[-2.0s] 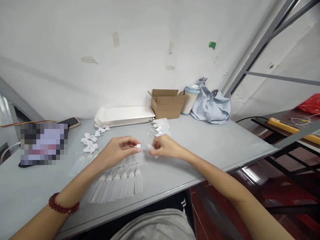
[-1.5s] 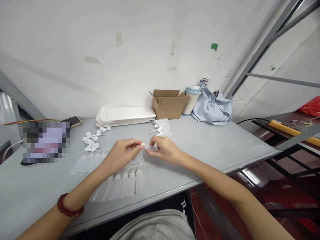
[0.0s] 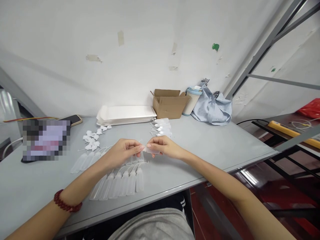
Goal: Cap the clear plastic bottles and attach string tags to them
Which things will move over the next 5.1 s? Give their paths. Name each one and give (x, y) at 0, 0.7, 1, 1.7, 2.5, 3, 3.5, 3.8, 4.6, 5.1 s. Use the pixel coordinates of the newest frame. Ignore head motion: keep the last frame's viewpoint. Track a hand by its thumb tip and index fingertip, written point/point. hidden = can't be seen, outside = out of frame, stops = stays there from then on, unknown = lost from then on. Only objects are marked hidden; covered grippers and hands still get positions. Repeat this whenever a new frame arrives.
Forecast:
clear plastic bottle: (151, 149) (152, 147) (151, 147) (149, 141) (149, 142) (149, 144) (151, 145) (153, 146) (151, 149) (152, 135)
small white bottle cap: (143, 148) (143, 146) (143, 145) (141, 141) (142, 142) (142, 144) (144, 144) (145, 146) (144, 150) (147, 135)
left hand: (146, 149)/(144, 154) (148, 148)/(147, 146) (147, 142)/(141, 154) (145, 139)/(142, 146) (146, 144)/(147, 138) (147, 141)/(142, 155) (146, 147)/(142, 157) (145, 149)/(145, 153) (149, 150)/(143, 158) (120, 139)/(121, 141)
right hand: (146, 146)/(148, 151) (148, 140)/(152, 142) (147, 140)/(151, 142) (145, 146)/(149, 140) (149, 137)/(157, 148) (149, 139)/(153, 147) (152, 139)/(153, 151) (150, 139)/(155, 153) (151, 137)/(152, 151) (154, 130)/(154, 135)

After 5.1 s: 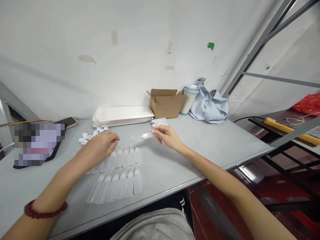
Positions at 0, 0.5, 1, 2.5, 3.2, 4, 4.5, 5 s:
clear plastic bottle: (150, 135) (159, 125) hidden hidden hidden hidden hidden hidden
small white bottle cap: (145, 136) (152, 125) hidden hidden hidden hidden hidden hidden
clear plastic bottle: (138, 155) (138, 155) (138, 155) (141, 145) (144, 147) (145, 147) (146, 145) (145, 144)
small white bottle cap: hidden hidden (101, 140) (135, 141) (137, 144) stops
left hand: (118, 141)/(119, 143) (93, 144)/(100, 143) (99, 141)/(101, 144) (136, 141)/(135, 139) (140, 144)/(137, 145) (141, 148)/(142, 146) (139, 143)/(135, 152) (141, 146)/(140, 149)
right hand: (151, 131)/(152, 135) (159, 127)/(156, 129) (151, 138)/(144, 136) (142, 152)/(147, 148) (144, 146)/(149, 145) (144, 145)/(149, 144) (141, 151)/(145, 143) (146, 139)/(150, 147)

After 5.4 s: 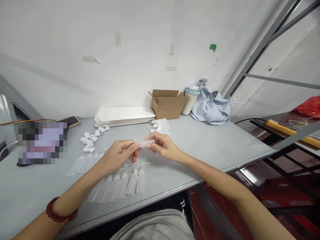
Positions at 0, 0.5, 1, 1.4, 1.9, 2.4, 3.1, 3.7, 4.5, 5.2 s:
clear plastic bottle: (147, 143) (148, 145) (146, 144) (146, 146) (159, 125) hidden hidden hidden hidden hidden
small white bottle cap: (139, 145) (142, 147) (140, 146) (140, 147) (153, 125) hidden hidden hidden hidden hidden
clear plastic bottle: (141, 181) (141, 181) (141, 181) (141, 181) (141, 181) (141, 181) (141, 182) (139, 181) (147, 147) (149, 150)
small white bottle cap: hidden hidden hidden hidden hidden hidden (118, 140) (124, 142) (139, 148) (141, 148)
left hand: (142, 143)/(138, 157) (141, 150)/(142, 152) (143, 143)/(136, 160) (142, 149)/(137, 159) (95, 140)/(91, 146) (97, 145)/(91, 148) (120, 141)/(114, 144) (127, 143)/(121, 143) (141, 149)/(139, 150) (145, 151)/(144, 149)
right hand: (146, 145)/(146, 142) (147, 138)/(160, 145) (147, 142)/(145, 144) (146, 142)/(151, 147) (158, 128)/(155, 122) (154, 137)/(155, 141) (140, 179)/(157, 182) (135, 181)/(156, 183) (144, 151)/(155, 148) (142, 154)/(150, 150)

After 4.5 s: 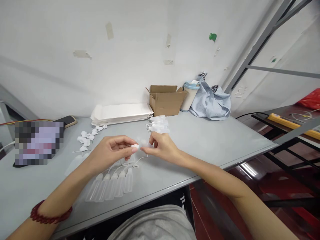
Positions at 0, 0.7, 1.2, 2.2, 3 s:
right hand: (141, 149)/(153, 146) (140, 152)/(148, 147) (139, 155)/(148, 150) (143, 140)/(146, 148) (143, 141)/(147, 147)

